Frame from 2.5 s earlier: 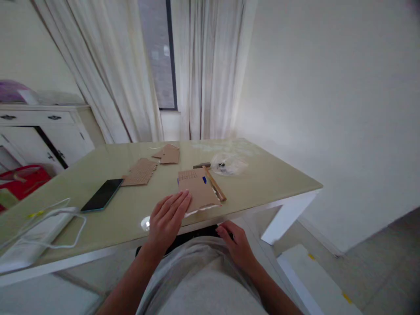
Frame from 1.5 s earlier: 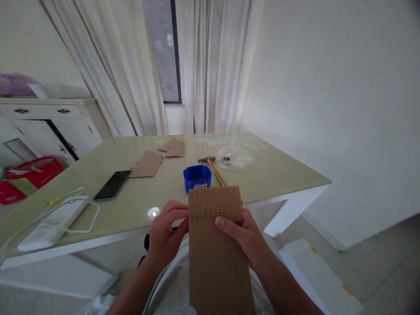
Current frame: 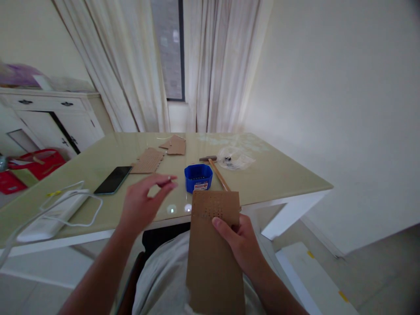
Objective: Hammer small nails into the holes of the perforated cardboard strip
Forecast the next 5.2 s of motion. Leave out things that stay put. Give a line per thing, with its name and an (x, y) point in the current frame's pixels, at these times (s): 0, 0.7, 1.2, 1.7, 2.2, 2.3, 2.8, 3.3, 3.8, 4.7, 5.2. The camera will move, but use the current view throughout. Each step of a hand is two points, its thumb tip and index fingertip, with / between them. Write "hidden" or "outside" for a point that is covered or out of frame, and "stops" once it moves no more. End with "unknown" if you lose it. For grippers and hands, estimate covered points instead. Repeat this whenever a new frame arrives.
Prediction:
perforated cardboard strip: (215, 252) (214, 253) (213, 253) (212, 256) (211, 255) (213, 254) (214, 257) (211, 256) (210, 256) (209, 262) (210, 258)
small steel nail: (173, 179) (162, 182) (153, 185) stops
small steel nail: hidden hidden hidden hidden hidden hidden (197, 226) (147, 179) (145, 185) stops
left hand: (170, 187)/(170, 187) (164, 184)/(163, 180) (198, 218)/(198, 217) (195, 217)/(194, 224) (191, 217)/(193, 225) (191, 214)/(194, 214) (191, 226)/(198, 227) (147, 179)/(147, 181) (146, 182)/(146, 183) (194, 222)/(197, 228) (189, 223)/(196, 215)
right hand: (214, 217)/(212, 218) (214, 216)/(215, 218) (214, 218)/(213, 219) (212, 223)/(213, 220) (212, 222)/(216, 221) (212, 220)/(216, 220) (212, 222)/(215, 222) (210, 221)/(213, 221) (209, 222)/(213, 221) (208, 234)/(208, 231) (210, 223)/(211, 222)

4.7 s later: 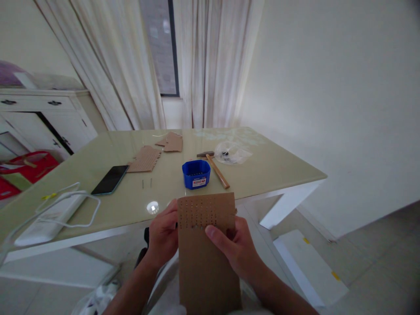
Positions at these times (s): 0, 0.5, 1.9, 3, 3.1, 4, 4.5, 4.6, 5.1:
perforated cardboard strip: (209, 254) (210, 250) (209, 250) (209, 250) (210, 250) (207, 245) stops
small steel nail: hidden hidden hidden (198, 221) (197, 231) (139, 185) stops
left hand: (193, 217)/(197, 223) (188, 218)/(194, 210) (198, 220)/(202, 214) (197, 218)/(202, 224) (194, 227)/(202, 233) (138, 181)/(137, 180) (200, 211)/(200, 214) (199, 212)/(199, 218) (179, 202)/(180, 193)
right hand: (207, 227)/(207, 225) (209, 217)/(210, 216) (208, 220)/(209, 219) (206, 218)/(207, 217) (206, 218)/(207, 217) (210, 214)/(208, 209) (210, 213)/(209, 207) (210, 215)/(209, 209) (207, 216)/(206, 211)

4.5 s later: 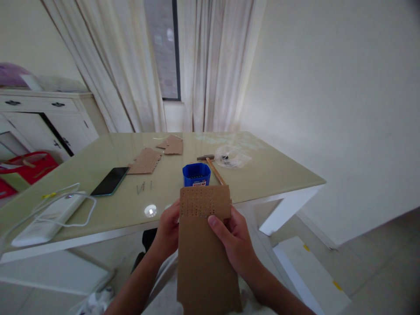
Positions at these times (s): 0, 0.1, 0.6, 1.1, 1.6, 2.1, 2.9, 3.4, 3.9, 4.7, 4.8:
left hand: (200, 214)/(200, 218) (199, 215)/(199, 222) (179, 205)/(181, 196) (183, 231)/(191, 235) (136, 187)/(134, 187) (140, 190)/(140, 189) stops
right hand: (211, 216)/(210, 211) (210, 218)/(209, 212) (207, 219)/(206, 214) (202, 222)/(203, 219) (204, 221)/(203, 220) stops

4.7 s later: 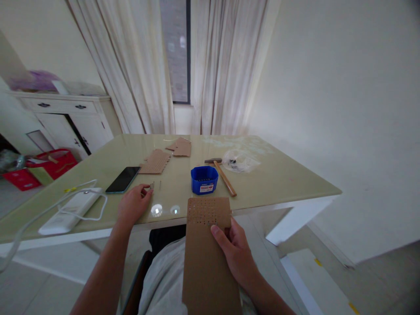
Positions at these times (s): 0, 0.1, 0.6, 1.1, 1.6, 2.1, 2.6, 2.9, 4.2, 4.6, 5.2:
left hand: (150, 190)/(149, 188) (149, 190)/(149, 188) (155, 187)/(153, 185) (211, 226)/(212, 225) (184, 204)/(186, 201) (199, 241)/(209, 247) (145, 181)/(144, 184) (148, 183)/(147, 183) (192, 219)/(197, 231) (188, 215)/(193, 209) (161, 186)/(162, 183)
right hand: (213, 225)/(211, 221) (213, 225)/(212, 221) (214, 225)/(212, 220) (223, 224)/(217, 221) (218, 223)/(213, 221) (214, 224)/(210, 225) (213, 225)/(207, 222) (217, 223)/(211, 219) (217, 228)/(213, 224) (216, 224)/(211, 222) (215, 224)/(210, 222)

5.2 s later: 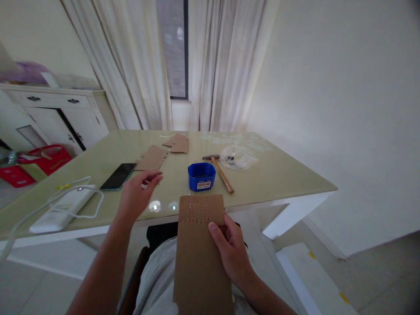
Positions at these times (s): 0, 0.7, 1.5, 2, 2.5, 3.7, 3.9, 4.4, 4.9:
perforated cardboard strip: (202, 255) (201, 255) (199, 255) (199, 255) (199, 255) (207, 178) stops
small steel nail: hidden hidden hidden hidden (206, 233) (138, 187) (142, 183) (187, 156) (189, 163)
left hand: (157, 184)/(158, 181) (144, 182)/(147, 183) unknown
right hand: (211, 222)/(207, 220) (211, 221)/(206, 218) (213, 225)/(204, 226) (209, 224)/(203, 228) (204, 227)/(204, 235) (209, 166)/(215, 169) (217, 163)/(220, 168) (217, 172)/(220, 173) (219, 174)/(221, 175)

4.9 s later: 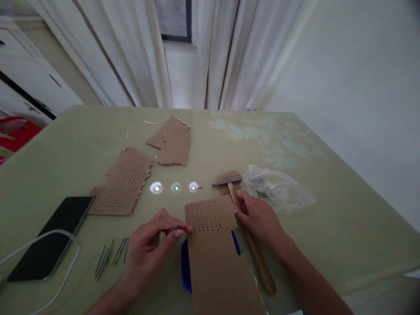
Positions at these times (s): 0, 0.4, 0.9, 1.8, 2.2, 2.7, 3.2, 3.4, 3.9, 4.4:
wooden-handled hammer: (244, 224) (244, 224) (244, 224) (244, 224) (243, 223) (256, 220) (405, 154) (374, 157) (338, 141) (252, 169)
left hand: (183, 226)/(187, 228) (185, 230)/(189, 232) (187, 233)/(190, 235) (184, 232)/(187, 233) (185, 236)/(191, 236) (186, 235)/(192, 236) (185, 232)/(189, 235) (183, 231)/(188, 234) (182, 232)/(187, 234) (184, 235)/(191, 234)
right hand: (236, 206)/(239, 208) (236, 206)/(239, 208) (236, 207)/(241, 210) (236, 207)/(240, 209) (236, 207)/(241, 210) (238, 203)/(244, 210) outside/(385, 120) outside/(378, 124) (351, 92)/(327, 116) (249, 170)/(241, 177)

